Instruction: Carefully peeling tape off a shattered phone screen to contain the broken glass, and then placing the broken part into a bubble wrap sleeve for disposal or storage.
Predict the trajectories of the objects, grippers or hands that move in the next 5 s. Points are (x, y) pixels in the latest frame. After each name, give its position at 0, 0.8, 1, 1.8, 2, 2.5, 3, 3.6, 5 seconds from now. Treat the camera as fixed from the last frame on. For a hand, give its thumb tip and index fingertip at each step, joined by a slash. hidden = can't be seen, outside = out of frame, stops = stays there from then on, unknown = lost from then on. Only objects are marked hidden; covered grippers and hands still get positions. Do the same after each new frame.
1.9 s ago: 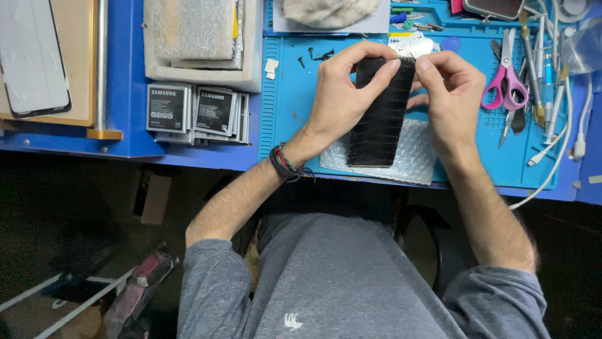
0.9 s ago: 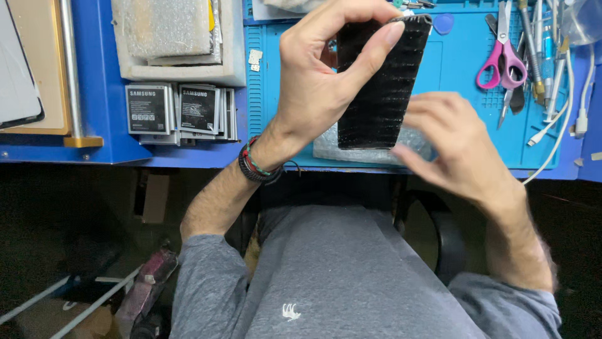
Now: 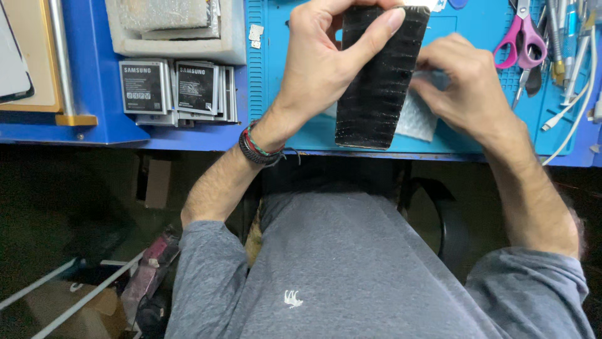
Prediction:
shattered black phone screen: (376, 81) (384, 99) (378, 84) (377, 95) (375, 81) stops
bubble wrap sleeve: (386, 102) (382, 90) stops
left hand: (397, 18)/(396, 16) (410, 46)/(408, 44) (398, 32)/(398, 28) (396, 51)/(397, 41) (392, 26)/(392, 23) stops
right hand: (412, 75)/(410, 66) (400, 51)/(405, 48) (404, 57)/(404, 53) (451, 18)/(440, 16) (440, 11)/(422, 17) (419, 16)/(409, 30) (407, 22)/(411, 28) (410, 26)/(410, 29) (414, 15)/(410, 28)

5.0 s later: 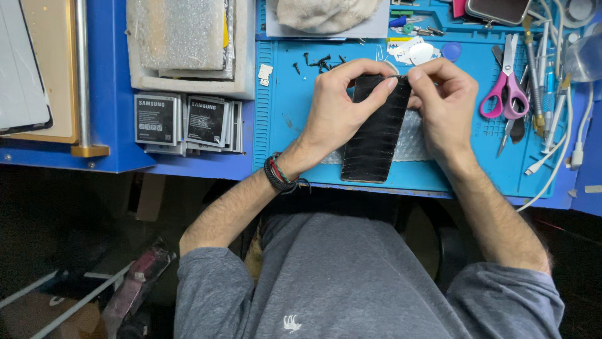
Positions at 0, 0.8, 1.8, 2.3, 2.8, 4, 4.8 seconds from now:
right hand: (412, 70)/(409, 80) (408, 73)/(408, 81) (408, 71)/(407, 74) (408, 73)/(406, 75) (409, 72)/(407, 75) (416, 74)/(413, 78) (429, 74)/(420, 103)

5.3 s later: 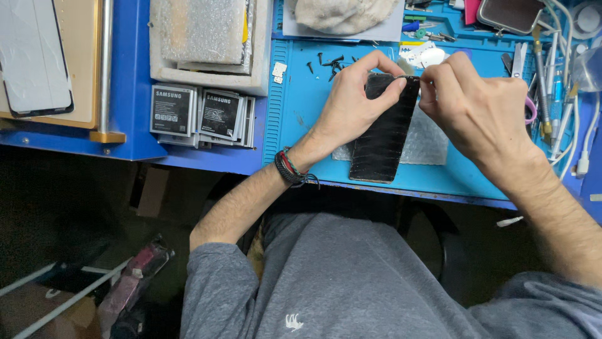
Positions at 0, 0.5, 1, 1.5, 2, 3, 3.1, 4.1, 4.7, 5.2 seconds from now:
right hand: (431, 69)/(440, 81) (433, 78)/(435, 86) (431, 78)/(436, 86) (421, 79)/(423, 78) (439, 81)/(431, 109) (426, 77)/(429, 85) (426, 77)/(429, 85) (413, 83)/(429, 80) (417, 78)/(431, 77) (451, 67)/(488, 48)

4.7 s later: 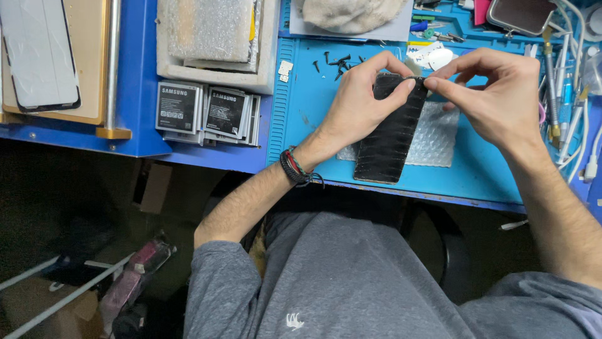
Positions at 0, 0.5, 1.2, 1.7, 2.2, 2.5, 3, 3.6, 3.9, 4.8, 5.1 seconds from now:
right hand: (423, 79)/(438, 78) (459, 68)/(497, 49) (462, 66)/(468, 77) (452, 86)/(450, 74) (423, 72)/(423, 75) (420, 76)/(423, 78) (420, 72)/(422, 82) (418, 80)/(421, 79) (424, 72)/(425, 84) (426, 72)/(425, 86) (423, 76)/(421, 81)

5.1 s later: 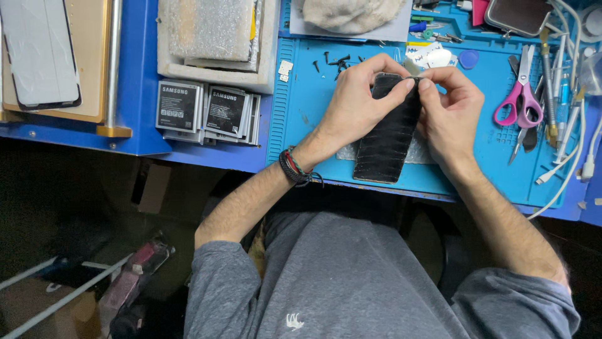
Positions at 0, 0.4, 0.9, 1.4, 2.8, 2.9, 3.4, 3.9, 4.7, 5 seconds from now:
left hand: (411, 81)/(407, 82) (411, 80)/(407, 81) (412, 81)/(407, 82) (413, 80)/(408, 81) (407, 78)/(404, 81) (396, 67)/(406, 80) (403, 81)/(402, 80) stops

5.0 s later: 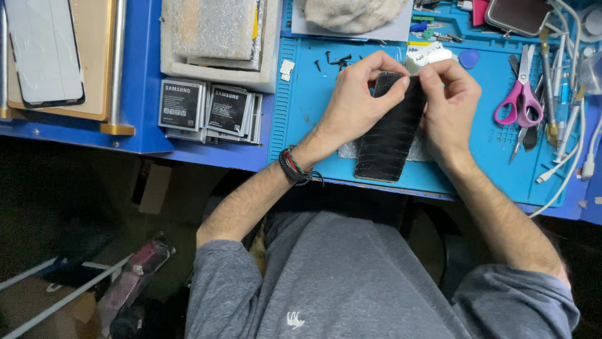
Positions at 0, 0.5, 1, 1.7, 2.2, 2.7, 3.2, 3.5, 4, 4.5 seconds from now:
left hand: (407, 83)/(405, 79) (408, 82)/(407, 79) (408, 81)/(407, 79) (407, 83)/(405, 79) (408, 83)/(404, 81) (405, 79)/(405, 79) (404, 79)/(407, 77) (399, 73)/(406, 77) stops
right hand: (423, 72)/(421, 81) (421, 71)/(420, 81) (418, 70)/(419, 80) (414, 77)/(418, 79) (415, 79)/(417, 80) (413, 74)/(416, 78) (413, 72)/(416, 80) (414, 79)/(416, 78) (411, 74)/(415, 79) (411, 73)/(415, 78)

